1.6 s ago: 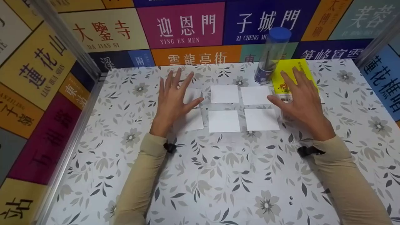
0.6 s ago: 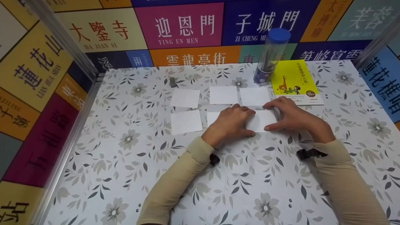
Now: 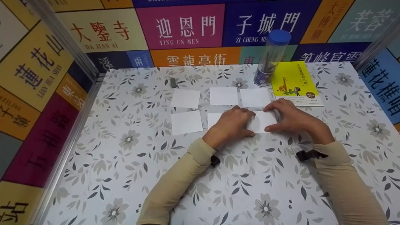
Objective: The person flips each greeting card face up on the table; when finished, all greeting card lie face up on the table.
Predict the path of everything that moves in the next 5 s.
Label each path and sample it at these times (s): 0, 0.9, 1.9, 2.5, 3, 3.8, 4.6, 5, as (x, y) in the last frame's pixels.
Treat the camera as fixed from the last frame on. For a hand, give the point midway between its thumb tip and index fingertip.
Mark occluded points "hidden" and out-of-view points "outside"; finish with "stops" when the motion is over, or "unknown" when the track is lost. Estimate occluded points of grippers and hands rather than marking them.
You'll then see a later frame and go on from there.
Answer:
plum blossom greeting card: (261, 121) (263, 124) (260, 106) (260, 122) (262, 126) stops
left hand: (258, 123) (263, 115) (263, 103) (259, 110) (255, 118) (253, 121) (226, 112) (219, 116)
right hand: (268, 118) (269, 111) (272, 97) (264, 105) (269, 116) (269, 116) (265, 110) (240, 115)

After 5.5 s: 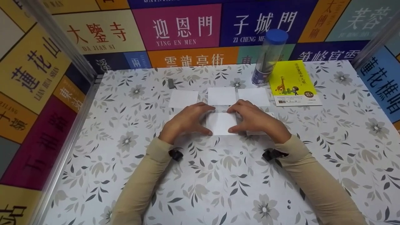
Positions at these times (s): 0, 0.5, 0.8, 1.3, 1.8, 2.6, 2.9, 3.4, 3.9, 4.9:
red calligraphy greeting card: (221, 124) (222, 123) (220, 121) (221, 116) (224, 118) (221, 121) (223, 122) stops
left hand: (217, 119) (217, 118) (218, 115) (222, 100) (221, 103) (214, 114) (215, 116) (216, 115) (206, 114) (187, 121)
right hand: (232, 120) (233, 119) (231, 115) (228, 105) (227, 100) (233, 114) (235, 116) (237, 116) (218, 117) (196, 122)

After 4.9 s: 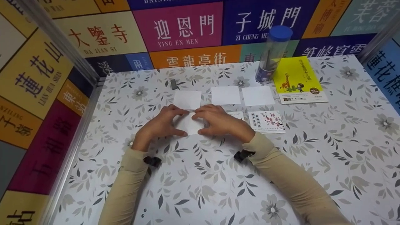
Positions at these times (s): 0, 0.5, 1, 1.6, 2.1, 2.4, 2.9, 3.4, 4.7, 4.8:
red calligraphy greeting card: (189, 124) (189, 124) (188, 121) (180, 118) (188, 124) (185, 118) (186, 125) stops
left hand: (191, 121) (191, 120) (190, 106) (186, 93) (191, 104) (184, 104) (178, 117) (181, 115) (219, 100) (228, 100)
right hand: (200, 123) (199, 121) (200, 112) (194, 107) (194, 110) (194, 110) (200, 123) (200, 125) (253, 98) (262, 96)

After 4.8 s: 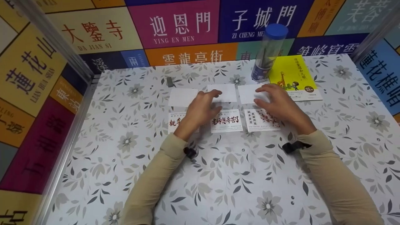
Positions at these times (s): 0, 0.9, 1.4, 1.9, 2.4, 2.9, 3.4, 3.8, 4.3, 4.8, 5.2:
pink carnation greeting card: (253, 94) (256, 94) (254, 94) (253, 93) (255, 93) (253, 93) (254, 89) (258, 85) (257, 88) (255, 93) (256, 94)
left hand: (225, 98) (250, 94) (249, 90) (247, 86) (248, 90) (247, 86) (246, 82) (260, 82) (255, 86) (251, 87) (250, 85)
right hand: (258, 94) (266, 95) (264, 95) (264, 95) (263, 98) (263, 96) (262, 94) (265, 84) (272, 81) (265, 93) (267, 93)

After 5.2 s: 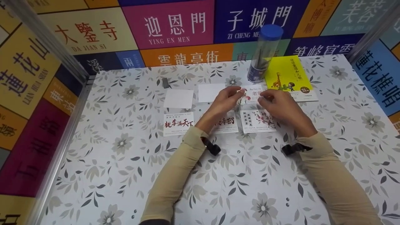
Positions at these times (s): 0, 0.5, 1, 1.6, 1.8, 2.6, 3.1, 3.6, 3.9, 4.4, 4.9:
left hand: (246, 86) (218, 87) (205, 93) (207, 95) (209, 96) (205, 82) (219, 87) (219, 96) (219, 100) (215, 100) (212, 103)
right hand: (263, 94) (250, 94) (225, 96) (225, 100) (224, 100) (222, 101) (222, 87) (230, 87) (232, 89) (230, 101) (231, 102)

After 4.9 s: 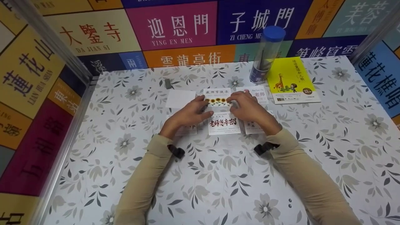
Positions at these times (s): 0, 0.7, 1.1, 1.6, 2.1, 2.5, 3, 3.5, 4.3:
left hand: (215, 104) (195, 98) (179, 97) (180, 98) (180, 98) (180, 97) (179, 93) (180, 83) (185, 100)
right hand: (233, 102) (218, 100) (195, 107) (207, 106) (198, 106) (190, 110) (191, 110) (188, 96) (195, 94)

